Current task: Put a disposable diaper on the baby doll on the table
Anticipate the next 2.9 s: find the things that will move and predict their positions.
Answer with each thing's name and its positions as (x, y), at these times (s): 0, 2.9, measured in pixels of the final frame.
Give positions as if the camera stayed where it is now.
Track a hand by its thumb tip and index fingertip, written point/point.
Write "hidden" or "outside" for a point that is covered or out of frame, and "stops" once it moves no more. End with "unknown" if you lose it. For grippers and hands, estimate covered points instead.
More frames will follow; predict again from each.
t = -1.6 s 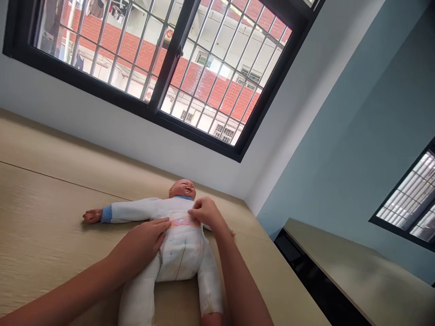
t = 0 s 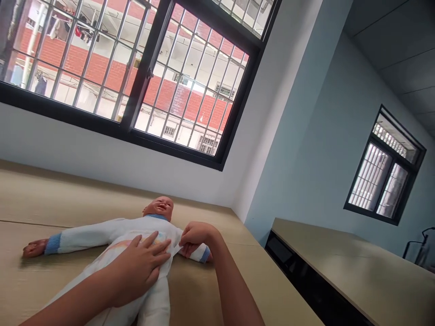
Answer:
white disposable diaper: (129, 276) (142, 274)
left hand: (156, 264)/(172, 259) (147, 250)/(136, 259)
right hand: (182, 247)/(181, 249) (171, 221)/(173, 225)

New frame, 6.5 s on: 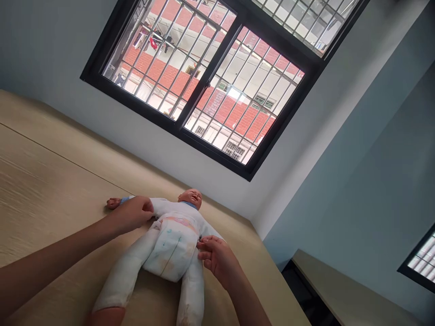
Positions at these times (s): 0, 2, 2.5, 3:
right hand: (202, 241)/(203, 241) (196, 259)/(192, 237) (190, 265)/(194, 232) (202, 249)/(198, 236)

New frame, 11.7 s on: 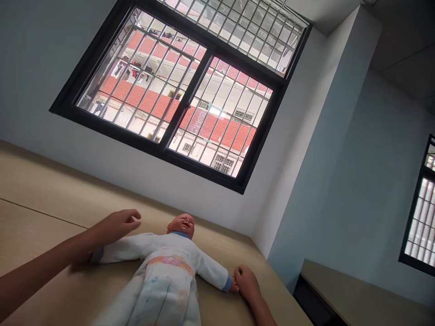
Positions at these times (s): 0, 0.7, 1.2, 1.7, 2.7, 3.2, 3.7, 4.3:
white disposable diaper: (164, 292) (162, 297) (163, 300) (162, 302) (161, 303) (159, 302) (160, 308) (160, 299)
left hand: (139, 221)/(139, 221) (159, 267)/(162, 257) (160, 273)/(164, 253) (168, 256)/(167, 252) (163, 250)/(159, 259) (133, 248)/(137, 244) (156, 315)/(165, 276) (171, 267)/(164, 261)
right hand: (239, 271)/(238, 277) (189, 260)/(187, 264) (186, 261)/(188, 257) (193, 260)/(195, 270) (188, 264)/(190, 271) (189, 263)/(190, 271) (189, 266)/(189, 272) (212, 297)/(214, 306)

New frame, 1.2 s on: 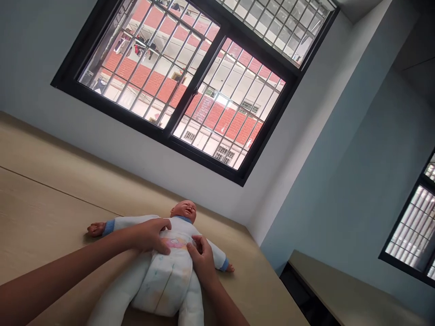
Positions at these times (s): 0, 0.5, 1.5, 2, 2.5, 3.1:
left hand: (166, 252)/(168, 234) (174, 238)/(172, 234) (169, 232)/(165, 239) (141, 228)/(144, 224) (163, 286)/(171, 255) (177, 247)/(170, 241)
right hand: (189, 243)/(191, 239) (196, 243)/(197, 251) (191, 246)/(193, 252) (192, 245)/(193, 252) (192, 247)/(191, 253) (211, 275)/(213, 283)

